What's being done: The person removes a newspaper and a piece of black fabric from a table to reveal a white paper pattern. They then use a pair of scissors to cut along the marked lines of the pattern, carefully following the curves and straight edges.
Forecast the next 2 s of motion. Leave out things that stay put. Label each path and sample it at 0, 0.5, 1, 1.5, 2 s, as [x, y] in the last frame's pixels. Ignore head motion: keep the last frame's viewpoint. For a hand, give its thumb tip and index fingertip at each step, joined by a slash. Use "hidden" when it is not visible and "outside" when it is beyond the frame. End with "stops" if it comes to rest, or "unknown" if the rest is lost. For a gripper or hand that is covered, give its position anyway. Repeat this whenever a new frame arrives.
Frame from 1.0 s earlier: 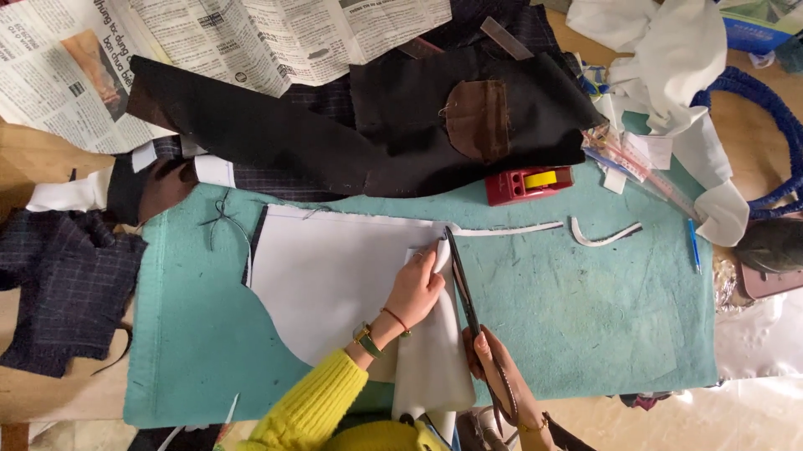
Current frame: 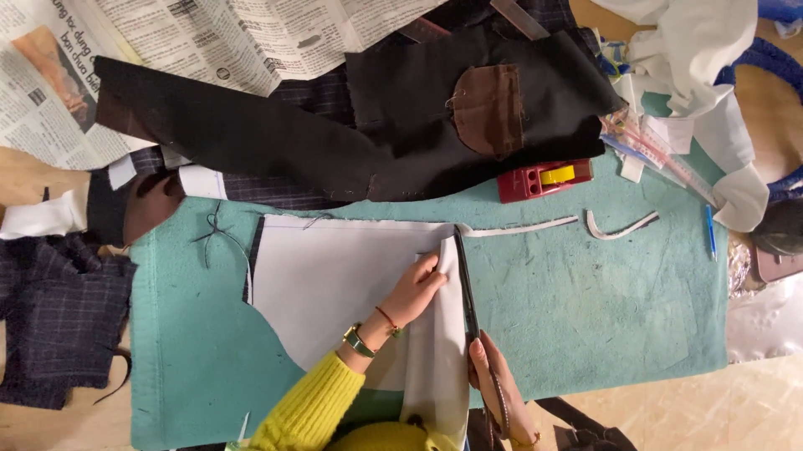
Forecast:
large tailor's scissors: [474, 328] [468, 328] [468, 330] [491, 331] [549, 317]
folded white fabric piece: [435, 341] [436, 342] [437, 342] [435, 347] [451, 356]
long white fabric trimming strip: [521, 229] [521, 229] [521, 229] [534, 233] [533, 242]
left hand: [445, 277]/[428, 282] [445, 278]/[426, 281] [446, 278]/[428, 281] [450, 279]/[437, 270] [469, 280]/[461, 254]
right hand: [473, 339]/[475, 351] [462, 340]/[466, 336] [465, 334]/[456, 343] [493, 332]/[480, 357] [558, 326]/[534, 335]

